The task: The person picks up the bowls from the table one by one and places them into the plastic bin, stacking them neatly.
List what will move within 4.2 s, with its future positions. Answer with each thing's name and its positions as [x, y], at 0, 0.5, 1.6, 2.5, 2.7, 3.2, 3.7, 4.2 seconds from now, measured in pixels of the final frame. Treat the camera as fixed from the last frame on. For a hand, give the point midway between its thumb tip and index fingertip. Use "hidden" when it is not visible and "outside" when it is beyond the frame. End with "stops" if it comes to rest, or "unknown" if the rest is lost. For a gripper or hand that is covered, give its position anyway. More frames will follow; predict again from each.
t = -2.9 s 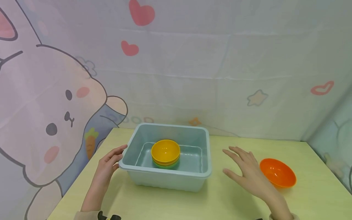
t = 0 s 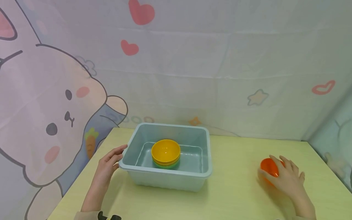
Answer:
orange plastic bowl: [276, 170] [275, 171] [274, 171] [263, 168] [260, 167] [254, 164] [248, 161] [244, 156]
right hand: [259, 159] [258, 161] [259, 161] [248, 160] [246, 159] [241, 155] [236, 153] [231, 150]

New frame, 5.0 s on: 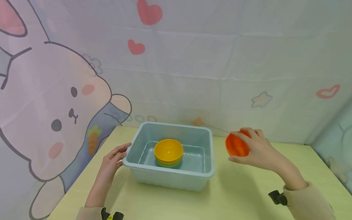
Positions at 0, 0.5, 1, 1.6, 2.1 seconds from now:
orange plastic bowl: [240, 145] [231, 140] [220, 137] [207, 134] [196, 130]
right hand: [225, 143] [216, 139] [208, 138] [195, 134] [186, 131]

